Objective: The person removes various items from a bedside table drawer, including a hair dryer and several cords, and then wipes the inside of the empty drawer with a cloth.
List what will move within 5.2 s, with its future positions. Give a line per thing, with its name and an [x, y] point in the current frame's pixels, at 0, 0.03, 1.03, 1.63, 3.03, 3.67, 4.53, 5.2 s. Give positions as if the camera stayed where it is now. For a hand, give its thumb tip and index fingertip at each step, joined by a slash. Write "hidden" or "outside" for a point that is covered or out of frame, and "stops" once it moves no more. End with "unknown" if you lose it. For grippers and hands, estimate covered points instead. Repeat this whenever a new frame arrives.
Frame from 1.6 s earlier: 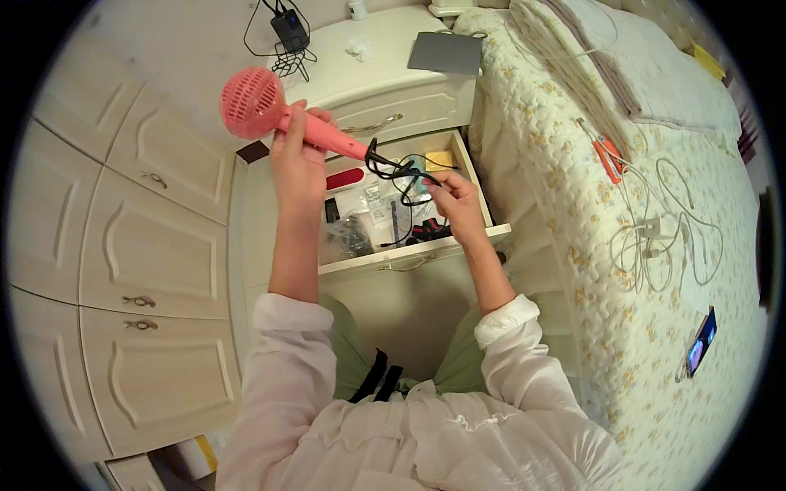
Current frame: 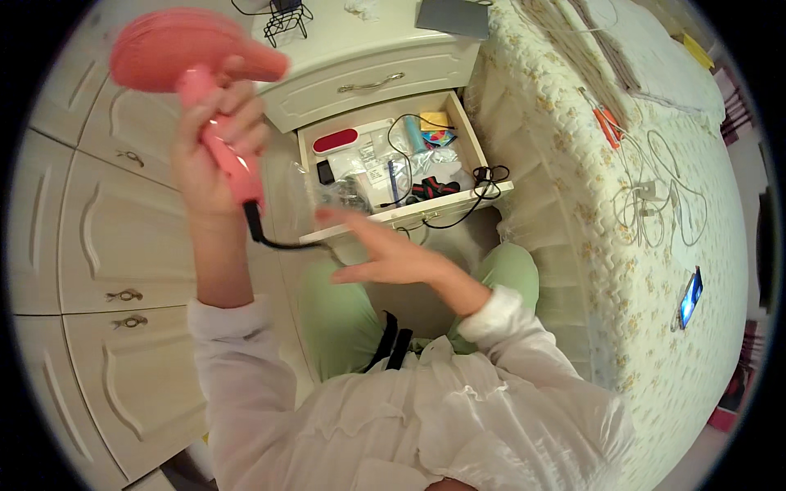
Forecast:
pink hair dryer with black cord: [199, 83] [211, 82] [411, 204] [277, 113] [325, 189] [318, 103] [184, 142] [321, 163]
left hand: [202, 100]/[234, 63] [218, 106]/[250, 70] [409, 256]/[403, 225] [320, 130]/[310, 114] [335, 244]/[345, 204] [349, 126]/[353, 95] [228, 119]/[222, 124] [348, 199]/[317, 170]
right hand: [351, 275]/[330, 244] [342, 280]/[322, 251] [411, 153]/[430, 151] [390, 188]/[393, 183] [466, 130]/[472, 126] [430, 173]/[414, 197] [458, 277]/[452, 233] [414, 248]/[412, 236]

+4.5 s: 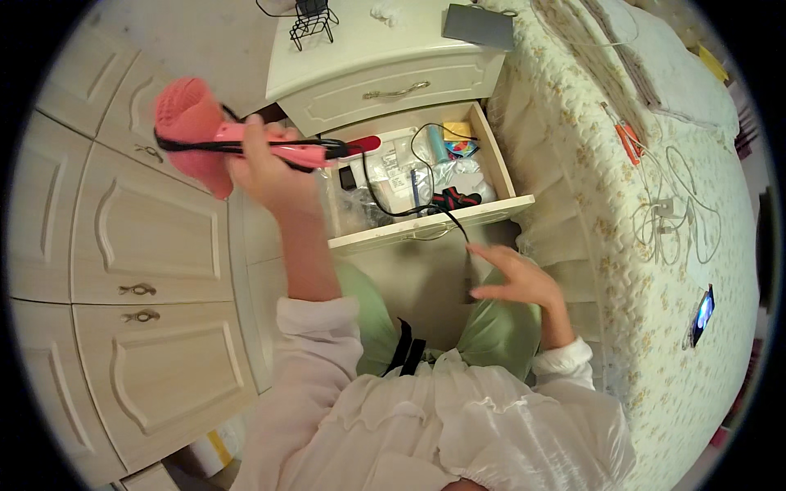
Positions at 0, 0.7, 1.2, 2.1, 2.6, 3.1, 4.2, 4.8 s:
pink hair dryer with black cord: [215, 137] [360, 167] [442, 161] [710, 182] [674, 186] stops
black and red glue gun: [456, 199] [456, 199] [456, 199] [456, 199] [456, 199] [459, 196] [658, 149] [648, 171]
left hand: [262, 118]/[255, 122] [377, 206]/[347, 175] [451, 213]/[437, 187] [450, 230]/[444, 204] [421, 230]/[411, 217] [420, 222]/[412, 212] [434, 219]/[426, 197] [437, 229]/[428, 210]
right hand: [480, 289]/[476, 245] [443, 257]/[441, 245] [474, 185]/[451, 163] [706, 185]/[704, 187] [639, 158]/[644, 139] [460, 206]/[466, 186] [660, 164]/[663, 135] [480, 152]/[479, 139]

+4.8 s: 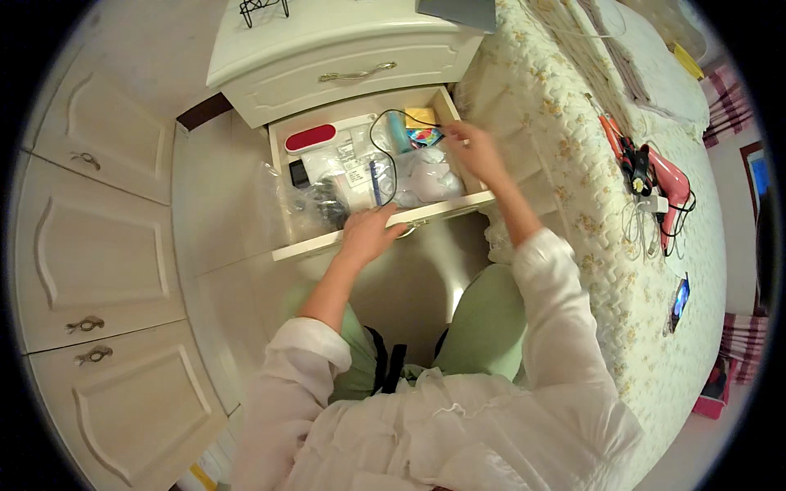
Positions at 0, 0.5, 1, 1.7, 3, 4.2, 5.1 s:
light blue tube: [399, 133] [408, 120] [664, 127] [654, 163] stops
large clear bag with pale contents: [425, 177] [425, 177] [425, 177] [411, 159] [448, 101] [681, 186] [681, 186]
thin black cable: [373, 139] [373, 139] [373, 139] [378, 130] [483, 180] [655, 275] [655, 275]
bunch of yellow and colorful packets: [422, 126] [422, 126] [422, 126] [422, 126] hidden [424, 124] [386, 123]
left hand: [403, 229]/[392, 207] [391, 222]/[380, 206] [396, 185]/[385, 157] [371, 153]/[377, 147] [435, 199]/[445, 197] [383, 205]/[377, 184] [361, 148]/[347, 133]
right hand: [449, 142]/[448, 127] [411, 137]/[411, 136] [660, 156]/[661, 150] [496, 160]/[493, 139] [492, 119]/[493, 104] [419, 152]/[417, 118] [392, 127]/[389, 109]

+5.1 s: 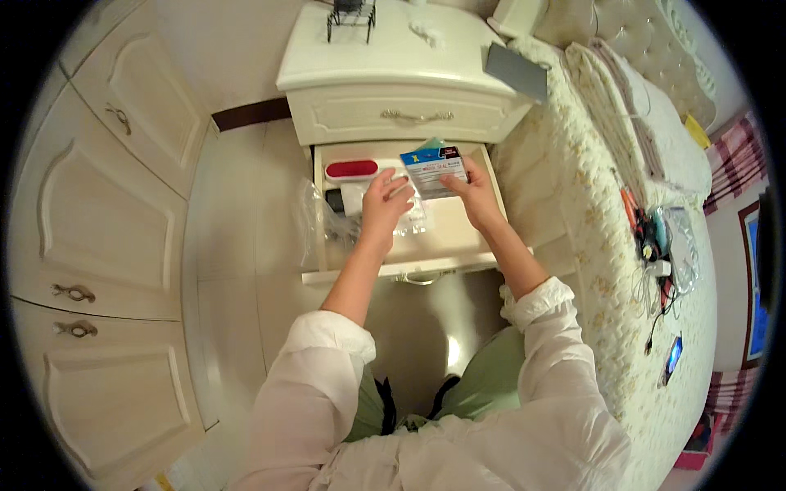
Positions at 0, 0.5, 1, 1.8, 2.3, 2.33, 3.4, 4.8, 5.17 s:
bunch of yellow and colorful packets: [435, 169] [420, 43] [415, 53] stops
clear bag with dark contents: [332, 225] [332, 225] [342, 236] [280, 176] [375, 174] [386, 177] [491, 37] [502, 45] [502, 45]
clear bag with white label: [411, 215] [411, 215] [403, 201] [388, 209] [412, 174] [403, 163] [500, 37] stops
black phone: [334, 200] [334, 200] [334, 200] [334, 200] [334, 200] [334, 200] [334, 200] [337, 225] [351, 214]
left hand: [411, 188]/[396, 172] [374, 197]/[361, 173] [316, 213]/[299, 183] [262, 139]/[257, 129] [358, 139]/[343, 122] [372, 141]/[358, 124] [301, 151]/[296, 147] [315, 172]/[307, 163] [339, 173]/[324, 169]
right hand: [442, 175]/[442, 157] [406, 65]/[408, 47] [411, 183]/[428, 179] [394, 190]/[400, 188] [421, 169]/[421, 134] [414, 173]/[410, 134] [511, 46]/[514, 46] [344, 204]/[346, 202] [368, 200]/[369, 190]

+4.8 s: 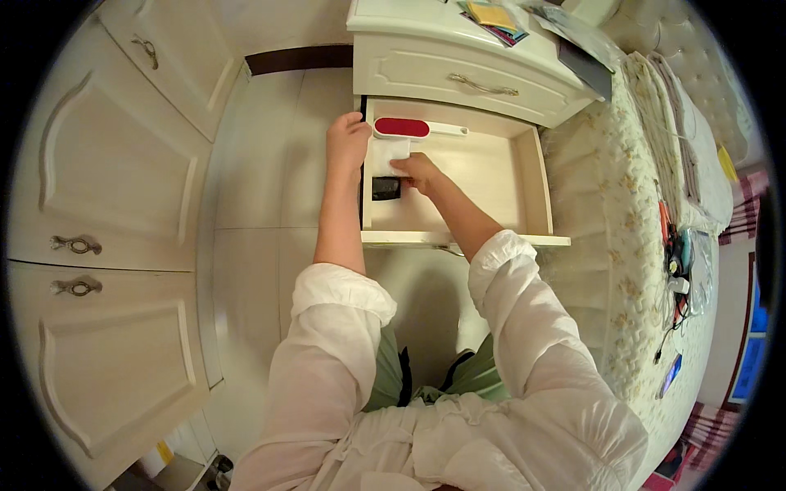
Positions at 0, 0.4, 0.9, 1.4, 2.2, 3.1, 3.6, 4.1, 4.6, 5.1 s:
white tissue packet: [389, 156] [419, 150] [398, 110] [375, 107] [362, 113] [380, 110] [327, 118] [355, 136] [370, 170] [362, 177]
black phone: [386, 184] [412, 170] [400, 126] [397, 130] [396, 137] [418, 140] [335, 136] [365, 146] [381, 177] [376, 195]
red and white lint brush: [403, 128] [403, 128] [403, 128] [403, 128] [405, 131] [390, 103] [340, 113] [362, 125] [372, 147] [358, 144]
white wiping cloth: [501, 3] [501, 3] [501, 3] [532, 16] hidden [471, 165] [490, 154] [440, 125] [390, 125] [400, 153]
left hand: [371, 126]/[360, 115] [398, 131]/[378, 124] [382, 112]/[381, 111] [366, 108]/[364, 105] [356, 110]/[357, 111] [364, 109]/[370, 108] [316, 119]/[325, 118] [344, 141]/[348, 139] [370, 173]/[362, 161] [355, 172]/[350, 164]
right hand: [390, 163]/[390, 162] [421, 163]/[421, 153] [501, 25]/[507, 20] [540, 10]/[540, 9] [447, 148]/[447, 128] [474, 178]/[468, 169] [487, 160]/[493, 149] [434, 152]/[432, 132] [400, 140]/[390, 122] [395, 167]/[384, 167]

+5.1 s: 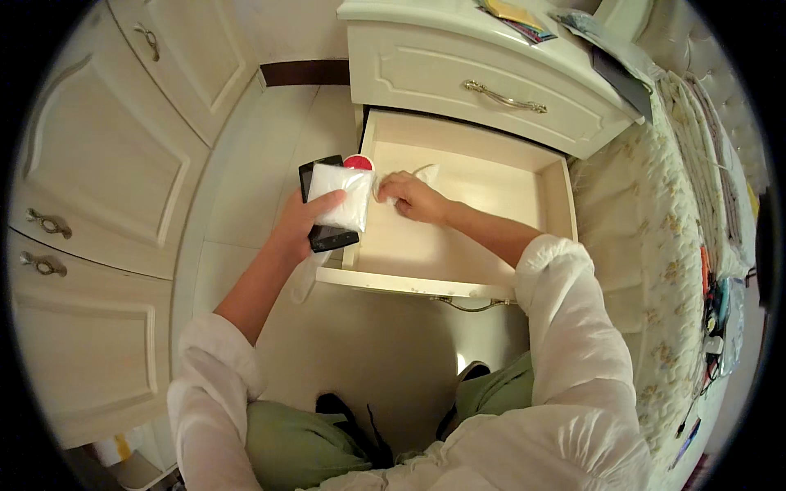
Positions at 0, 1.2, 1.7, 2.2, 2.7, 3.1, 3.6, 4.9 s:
white tissue packet: [340, 198] [374, 230] [371, 230] [369, 231] [365, 231] stops
black phone: [328, 215] [355, 217] [352, 212] stops
red and white lint brush: [357, 166] [374, 197] [383, 191] [391, 196] [391, 195] [400, 197] stops
white wiping cloth: [405, 180] [453, 118] [401, 101] [400, 102] [488, 104] [548, 130] [536, 129] [565, 113]
left hand: [341, 194]/[340, 185] [371, 233]/[360, 201] [371, 234]/[358, 201] [372, 236]/[358, 202] [369, 235]/[359, 199] stops
right hand: [398, 197]/[384, 194] [447, 137]/[443, 130] [411, 128]/[397, 111] [422, 126]/[405, 103] [477, 140]/[479, 109] [521, 157]/[527, 132] [507, 155]/[515, 128] [527, 133]/[566, 112]

